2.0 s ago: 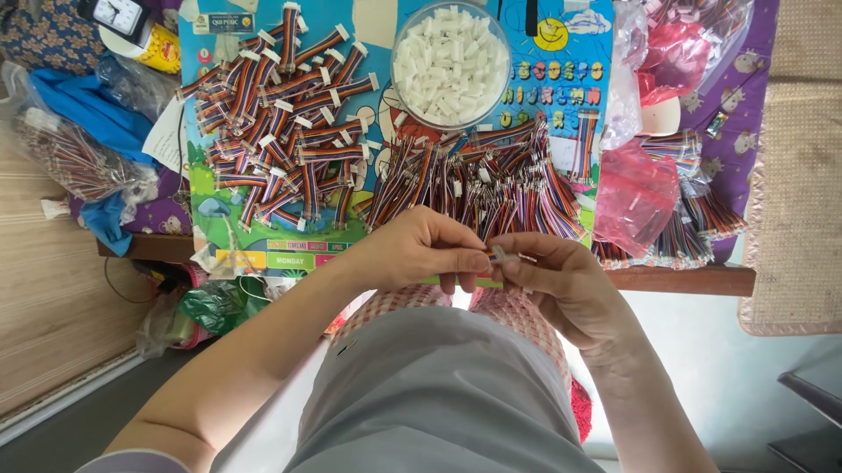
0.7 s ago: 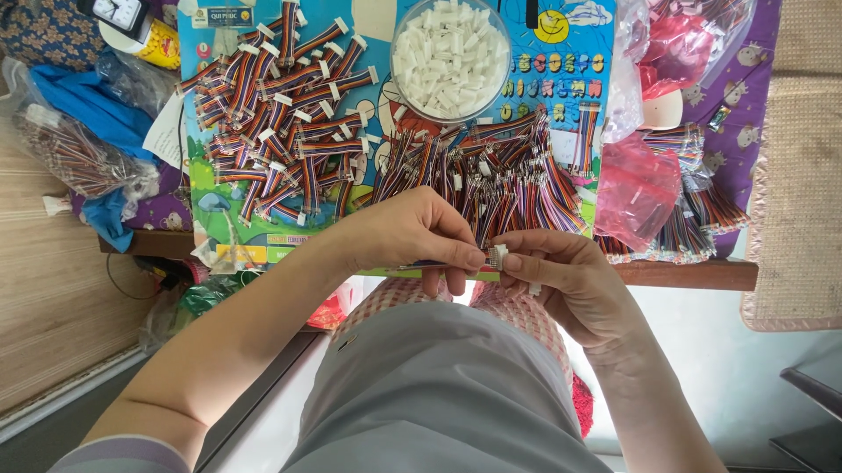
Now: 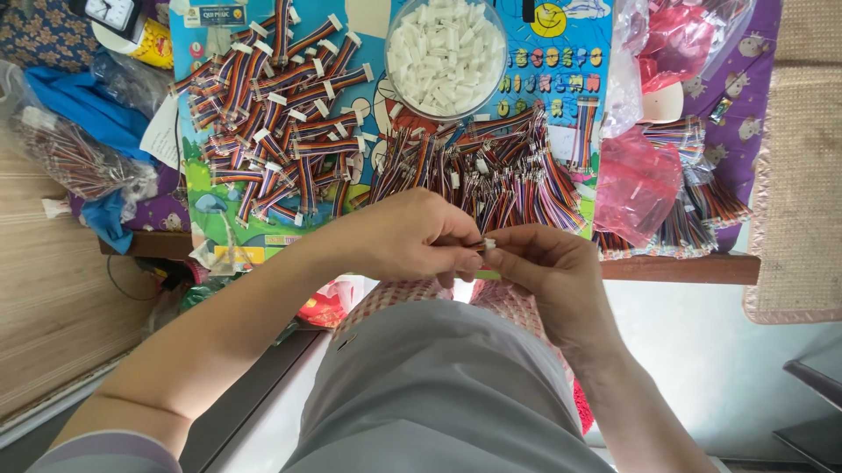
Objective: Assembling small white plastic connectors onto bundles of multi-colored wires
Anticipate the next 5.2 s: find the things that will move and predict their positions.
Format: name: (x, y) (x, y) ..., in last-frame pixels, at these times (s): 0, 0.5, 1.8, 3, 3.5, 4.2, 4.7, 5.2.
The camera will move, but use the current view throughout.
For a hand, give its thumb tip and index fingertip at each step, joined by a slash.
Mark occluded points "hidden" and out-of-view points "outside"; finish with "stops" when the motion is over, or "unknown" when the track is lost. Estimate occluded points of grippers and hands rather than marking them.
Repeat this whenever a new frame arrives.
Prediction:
multi-colored wire bundle: (450, 244) (453, 247) (452, 244) (445, 267) (463, 265) (306, 159) stops
small white plastic connector: (488, 244) (490, 245) (484, 246) (482, 259) (480, 256) (309, 126) stops
left hand: (476, 262)/(480, 276) (470, 248)/(468, 262) (470, 245)/(465, 261) (468, 234)/(466, 249) (468, 249)/(459, 255) (408, 171)/(411, 163) (509, 205)/(520, 205) (474, 190)/(483, 188)
right hand: (486, 258)/(489, 239) (485, 254)/(491, 236) (476, 255)/(480, 239) (482, 262)/(482, 246) (474, 264)/(475, 249) (575, 227)/(581, 225) (529, 219)/(513, 231) (522, 224)/(509, 231)

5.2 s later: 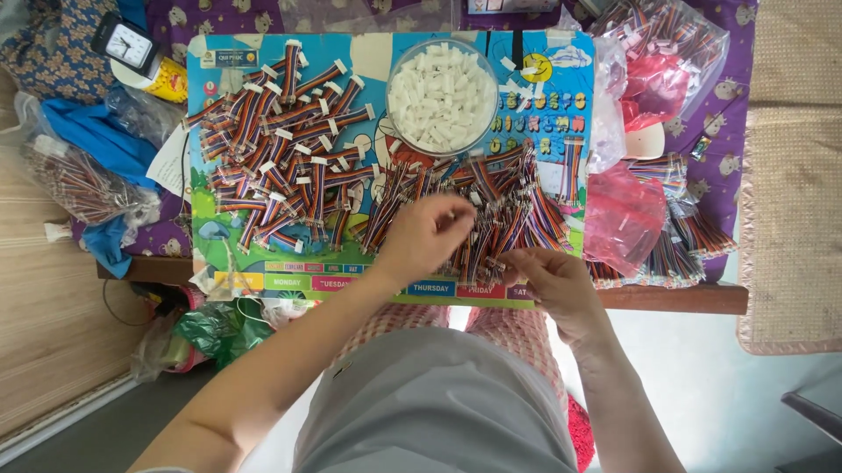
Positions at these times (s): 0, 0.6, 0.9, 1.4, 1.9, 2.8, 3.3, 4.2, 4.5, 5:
multi-colored wire bundle: hidden hidden (492, 219) (494, 234) (491, 287) (479, 280) (475, 285) (454, 301) (447, 296) (453, 291)
small white plastic connector: hidden hidden hidden hidden hidden (498, 260) (505, 266) (500, 293) stops
left hand: (469, 222)/(478, 220) (498, 180)/(492, 179) (515, 207)/(494, 219) (518, 236)/(521, 245) (519, 269)/(522, 285) (489, 281)/(499, 282) (483, 296)/(491, 297) (479, 310)/(478, 318) (480, 305)/(480, 314) (482, 301)/(486, 307)
right hand: (515, 255)/(502, 260) (509, 247)/(503, 236) (483, 243)/(473, 246) (481, 276)/(482, 292) (523, 243)/(507, 259) (508, 274)/(501, 243) (518, 280)/(511, 257) (507, 303)/(499, 280) (512, 302)/(505, 279) (511, 295)/(503, 276)

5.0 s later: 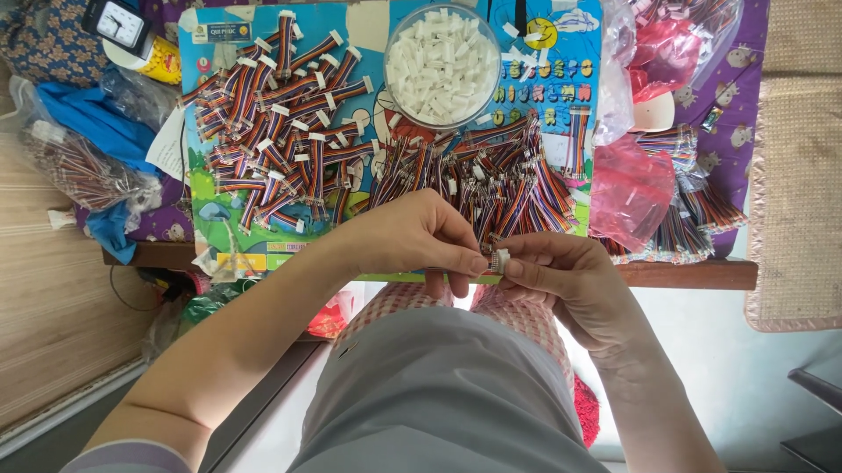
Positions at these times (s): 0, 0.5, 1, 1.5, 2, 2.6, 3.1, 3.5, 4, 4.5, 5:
multi-colored wire bundle: (454, 264) (456, 251) (455, 243) (429, 251) (333, 163) (321, 165) stops
multi-colored wire bundle: hidden hidden hidden hidden hidden hidden hidden (486, 181) (479, 168) (458, 198) (465, 242)
small white plastic connector: (501, 260) (492, 251) (490, 244) (458, 251) (391, 194) (318, 132) stops
handful of white connectors: hidden hidden hidden hidden hidden hidden (487, 55) (529, 128) (530, 218) (531, 227) (532, 238)
left hand: (482, 270)/(486, 277) (477, 261)/(483, 272) (472, 247)/(470, 264) (447, 252)/(430, 270) (329, 133)/(319, 104) (398, 171)/(403, 166) (507, 215)/(486, 221) (489, 200)/(485, 208) (487, 182)/(500, 187) (474, 174)/(490, 182) (495, 225)/(478, 251)
right hand: (512, 266)/(504, 248) (491, 261)/(493, 243) (486, 253)/(489, 238) (455, 258)/(455, 243) (434, 95)/(456, 53) (417, 43)/(423, 8) (505, 14)/(478, 20) (527, 80)/(501, 107) (486, 216)/(486, 220) (511, 227)/(498, 228) (499, 190)/(491, 210)

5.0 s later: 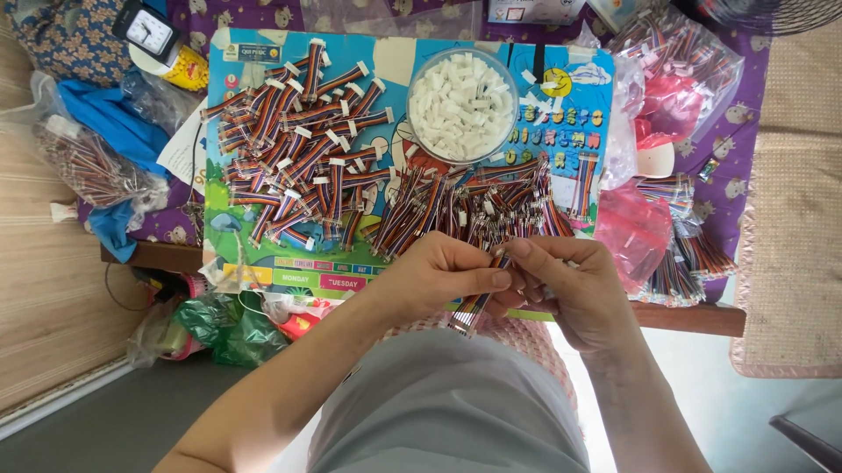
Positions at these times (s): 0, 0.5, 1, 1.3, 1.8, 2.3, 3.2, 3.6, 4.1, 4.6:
multi-colored wire bundle: (479, 292) (484, 268) (468, 289) (471, 285) (461, 289) (441, 290) (441, 286) (447, 284) (455, 258) (455, 262)
handful of white connectors: (542, 292) (527, 288) (519, 288) (519, 290) (522, 290) (543, 290) (544, 288) (539, 283) (530, 270) (529, 276)
left hand: (510, 281)/(493, 304) (493, 262)/(495, 270) (486, 287)/(492, 293) (485, 289)/(492, 292) (484, 296)/(493, 296) (473, 292)/(476, 296) (469, 286)/(474, 293) (470, 289)/(477, 296) (478, 267)/(481, 282) (468, 270)/(477, 287)
right hand: (514, 243)/(504, 260) (510, 232)/(492, 240) (503, 263)/(480, 238) (505, 254)/(490, 244) (492, 271)/(480, 257) (501, 288)/(488, 262) (500, 287)/(495, 263) (496, 286)/(494, 265) (487, 265)/(489, 254) (485, 272)/(486, 260)

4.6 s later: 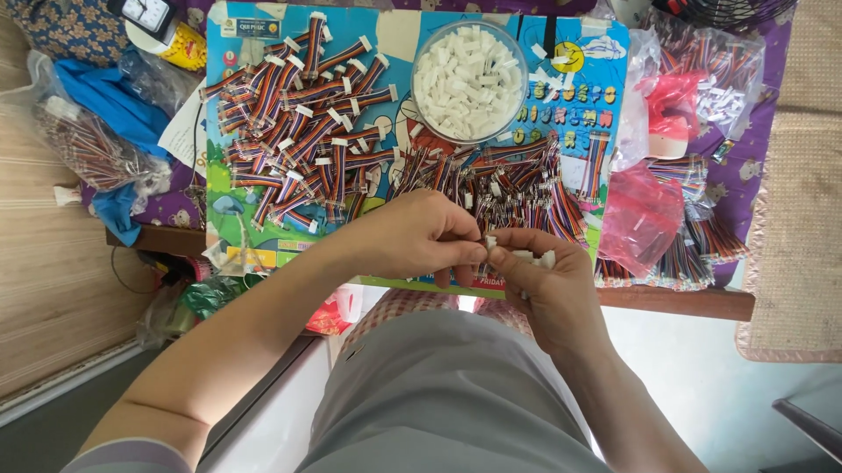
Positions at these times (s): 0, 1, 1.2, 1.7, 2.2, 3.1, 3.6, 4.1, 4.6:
multi-colored wire bundle: (458, 244) (390, 194) (335, 172) (349, 174) stops
multi-colored wire bundle: hidden hidden hidden hidden hidden (513, 193) (503, 208) (502, 237) (490, 232)
small white plastic connector: (491, 243) (421, 187) (397, 174) (341, 145) stops
handful of white connectors: (534, 259) (555, 253) (619, 235) (601, 232) (605, 261) (557, 245) (562, 251) (556, 249) (551, 247)
left hand: (471, 253)/(481, 270) (392, 198)/(396, 207) (332, 162)/(324, 136) (483, 209)/(483, 208) (503, 233)/(503, 230) (528, 216)/(537, 221) (509, 169)/(526, 169) (528, 229)/(531, 233) (504, 226)/(511, 237)
right hand: (489, 256)/(491, 243) (511, 232)/(510, 236) (592, 212)/(587, 222) (579, 218)/(580, 217) (575, 248)/(587, 252) (514, 238)/(511, 242) (516, 250)/(503, 244) (532, 201)/(522, 210) (542, 223)/(520, 208)

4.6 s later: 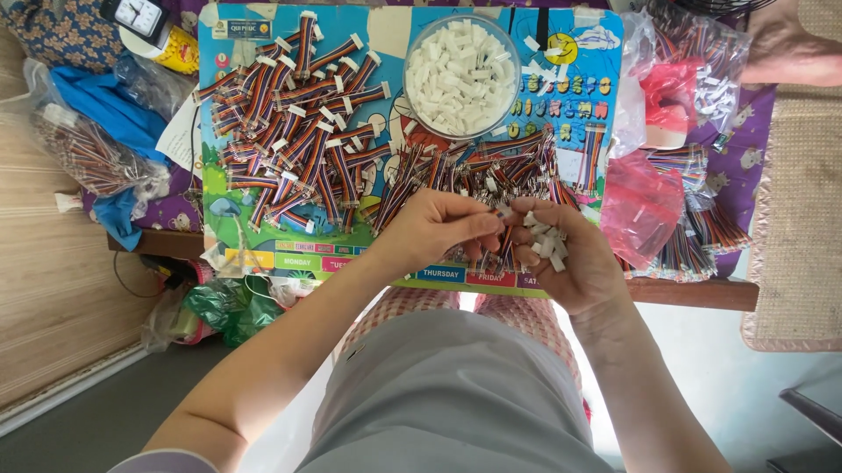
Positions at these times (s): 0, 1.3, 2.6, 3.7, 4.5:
multi-colored wire bundle: (483, 229) (447, 267) (453, 268) (467, 248) (463, 251)
handful of white connectors: (546, 242) (548, 258) (546, 257) (540, 254) (528, 257)
left hand: (497, 222)/(504, 232) (487, 270)/(492, 274) (487, 272)/(492, 271) (492, 255)/(495, 265) (476, 251)/(480, 269)
right hand: (536, 217)/(515, 203) (512, 259)/(503, 247) (516, 258)/(505, 240) (500, 252)/(502, 241) (488, 255)/(490, 246)

